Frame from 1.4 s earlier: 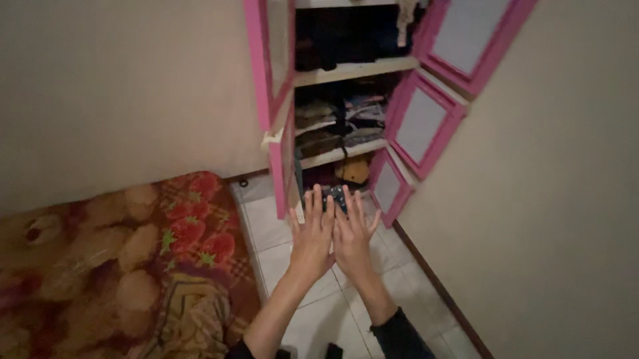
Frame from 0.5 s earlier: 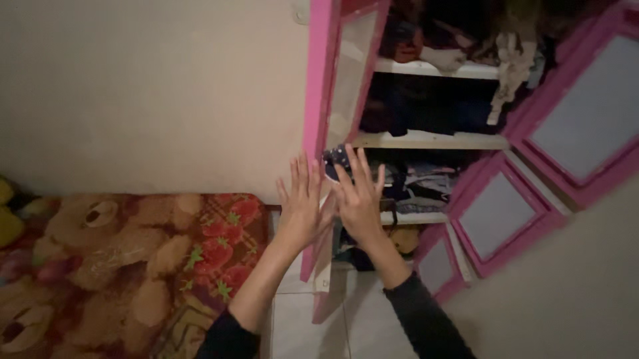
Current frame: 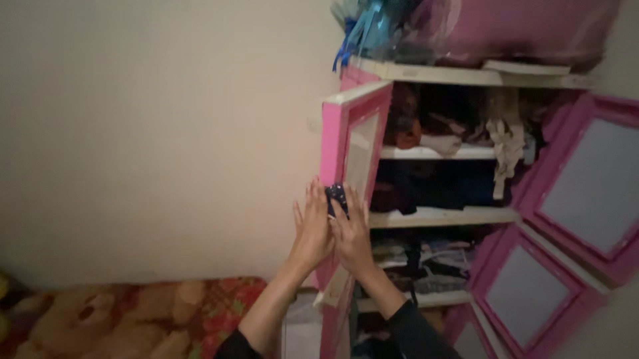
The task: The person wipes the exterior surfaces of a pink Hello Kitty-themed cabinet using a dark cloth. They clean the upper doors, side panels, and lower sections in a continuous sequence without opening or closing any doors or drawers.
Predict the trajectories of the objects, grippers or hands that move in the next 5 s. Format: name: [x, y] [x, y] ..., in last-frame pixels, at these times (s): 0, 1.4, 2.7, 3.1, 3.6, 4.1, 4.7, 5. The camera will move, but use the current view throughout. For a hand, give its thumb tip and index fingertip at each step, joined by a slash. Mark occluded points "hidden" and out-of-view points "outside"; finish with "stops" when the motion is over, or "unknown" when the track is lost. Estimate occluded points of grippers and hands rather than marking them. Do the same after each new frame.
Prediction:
dark polka-dot cloth: [336, 198] [317, 94] [331, 82] [331, 95] [402, 145] [385, 190] [412, 192] [454, 177]
pink cabinet door with sleeping Hello Kitty: [354, 170] [329, 172] [322, 178] [333, 184] [368, 175] [362, 180] [388, 180] [405, 184]
left hand: [333, 224]/[318, 182] [329, 141]/[294, 109] [332, 159]/[307, 120] [356, 178]/[331, 132] [403, 205]/[373, 157] [394, 248]/[368, 191] [415, 258]/[397, 199] [436, 267]/[425, 208]
right hand: [331, 220]/[332, 196] [324, 109]/[317, 93] [335, 98]/[330, 84] [337, 116]/[330, 95] [401, 174]/[405, 150] [380, 206]/[386, 182] [406, 204]/[410, 182] [438, 192]/[451, 167]

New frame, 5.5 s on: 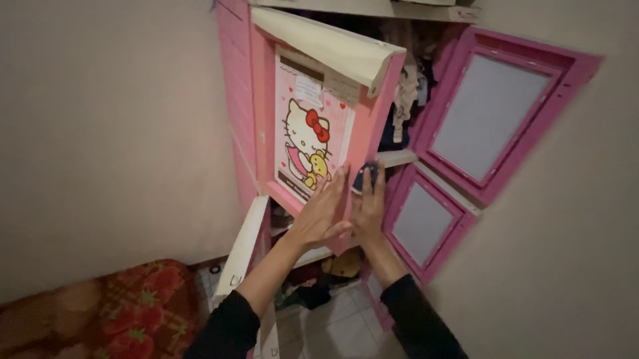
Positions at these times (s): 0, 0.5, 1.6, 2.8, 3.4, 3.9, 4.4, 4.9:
dark polka-dot cloth: [366, 177] [369, 184] [386, 47] [352, 32] [278, 21] [384, 43] [343, 73] [347, 106]
pink cabinet door with sleeping Hello Kitty: [319, 130] [321, 134] [321, 113] [313, 104] [315, 105] [320, 108] [322, 108] [327, 115]
left hand: [353, 226]/[339, 168] [348, 211]/[334, 168] [345, 126]/[325, 80] [307, 86]/[285, 33] [281, 87]/[257, 36] [335, 107]/[320, 54] [318, 131]/[295, 69] [311, 157]/[294, 97]
right hand: [355, 185]/[365, 161] [363, 193]/[369, 172] [364, 49]/[370, 22] [338, 41]/[340, 19] [265, 39]/[261, 8] [372, 58]/[375, 28] [331, 84]/[335, 57] [328, 115]/[339, 93]

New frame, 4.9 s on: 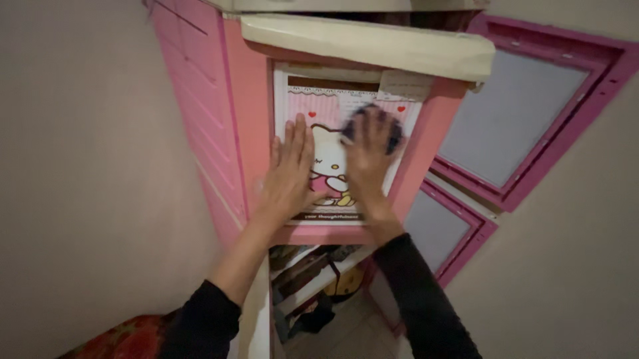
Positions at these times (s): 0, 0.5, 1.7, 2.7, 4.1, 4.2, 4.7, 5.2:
dark polka-dot cloth: [371, 130] [332, 163] [273, 144] [323, 163] [410, 146] [417, 120] [387, 184] [363, 191]
pink cabinet door with sleeping Hello Kitty: [347, 145] [344, 144] [332, 148] [336, 149] [354, 144] [352, 144] [351, 137] [339, 130]
left hand: [331, 198]/[306, 127] [321, 217]/[302, 153] [275, 238]/[236, 176] [309, 252]/[280, 188] [374, 231]/[364, 173] [376, 230]/[360, 172] [360, 235]/[349, 181] [344, 251]/[324, 207]
right hand: [345, 141]/[361, 115] [316, 182]/[313, 155] [263, 174]/[248, 143] [315, 183]/[306, 162] [401, 162]/[410, 139] [406, 137]/[419, 112] [381, 198]/[386, 177] [359, 204]/[362, 185]

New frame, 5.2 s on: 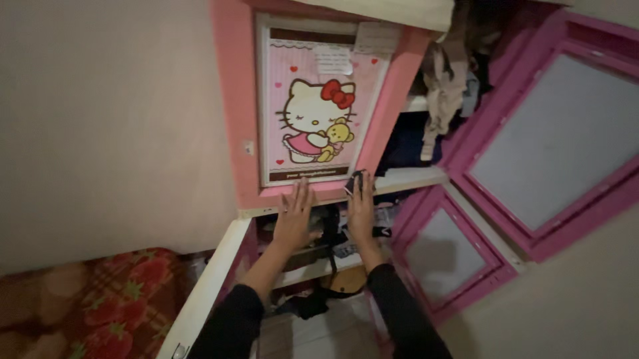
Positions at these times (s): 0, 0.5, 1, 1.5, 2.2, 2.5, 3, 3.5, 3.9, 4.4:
dark polka-dot cloth: [357, 182] [301, 196] [290, 199] [307, 200] [258, 206] [239, 183] [241, 78] [279, 195] [342, 190] [353, 196]
left hand: [320, 237]/[310, 186] [302, 250]/[281, 203] [286, 259]/[256, 214] [292, 266]/[261, 217] [254, 248]/[218, 215] [246, 235]/[207, 203] [244, 208]/[199, 173] [288, 221]/[254, 193] [323, 222]/[298, 192] [338, 220]/[318, 189]
right hand: [350, 195]/[357, 176] [297, 214]/[297, 193] [284, 211]/[288, 193] [307, 221]/[307, 197] [257, 227]/[247, 205] [246, 196]/[231, 182] [232, 105]/[233, 67] [280, 215]/[272, 190] [345, 204]/[337, 184] [352, 205]/[348, 186]

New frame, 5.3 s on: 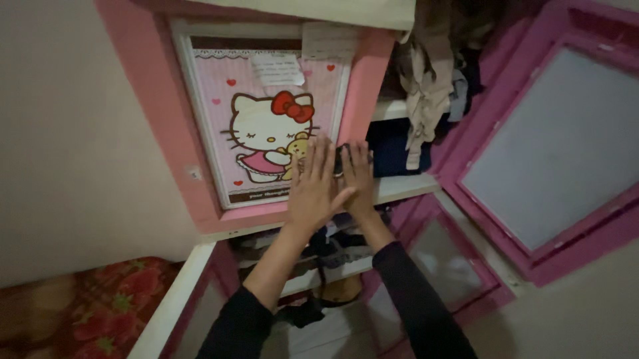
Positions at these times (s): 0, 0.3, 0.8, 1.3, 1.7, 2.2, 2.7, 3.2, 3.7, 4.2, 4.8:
dark polka-dot cloth: [346, 160] [346, 122] [425, 204] [617, 249] [553, 253] [533, 188] [540, 160] [564, 141] [470, 197] [450, 201] [399, 199]
pink cabinet door with winking Hello Kitty: [551, 145] [551, 145] [551, 145] [551, 145] [522, 147] [500, 142] [490, 145] [486, 156] [488, 142] [480, 143] [447, 150]
left hand: [356, 187]/[330, 141] [356, 186]/[327, 143] [435, 228]/[415, 183] [550, 271]/[543, 215] [552, 293]/[543, 231] [490, 285]/[477, 223] [474, 282]/[460, 220] [490, 287]/[487, 222] [453, 278]/[447, 228] [435, 274]/[426, 223] [391, 258]/[387, 214]
right hand: [339, 168]/[345, 145] [346, 137]/[352, 113] [423, 216]/[430, 196] [610, 253]/outside [542, 261]/[567, 245] [528, 207]/[544, 181] [514, 164]/[536, 136] [552, 148]/[565, 111] [460, 209]/[468, 184] [447, 210]/[458, 190] [398, 204]/[404, 186]

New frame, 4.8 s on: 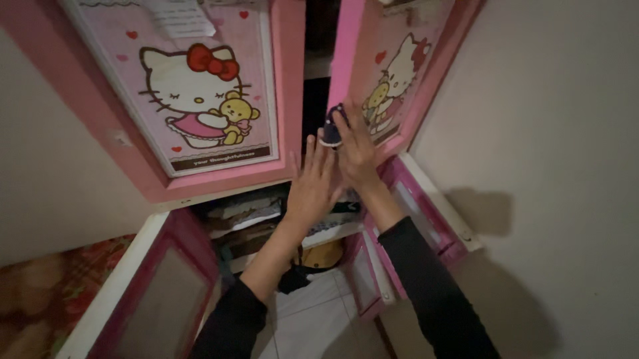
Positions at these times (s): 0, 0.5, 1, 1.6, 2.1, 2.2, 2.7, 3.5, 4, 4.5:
dark polka-dot cloth: [334, 126] [320, 103] [307, 80] [313, 91] [311, 60] [310, 77] [308, 57] [301, 47] [303, 24] [317, 10]
pink cabinet door with winking Hello Kitty: [389, 80] [382, 55] [376, 58] [372, 59] [375, 49] stops
left hand: [340, 188]/[330, 145] [316, 141]/[310, 114] [310, 131]/[296, 82] [299, 124]/[285, 67] [308, 111]/[285, 67] [306, 112]/[285, 72] [306, 112]/[283, 77] [301, 112]/[278, 80] [298, 122]/[280, 88] [306, 75]/[284, 32]
right hand: [336, 132]/[336, 111] [332, 111]/[319, 86] [319, 88]/[308, 62] [305, 103]/[312, 75] [304, 75]/[311, 43] [302, 90]/[307, 60] [299, 69]/[307, 37] [296, 64]/[299, 31] [299, 44]/[301, 8] [317, 22]/[322, 2]

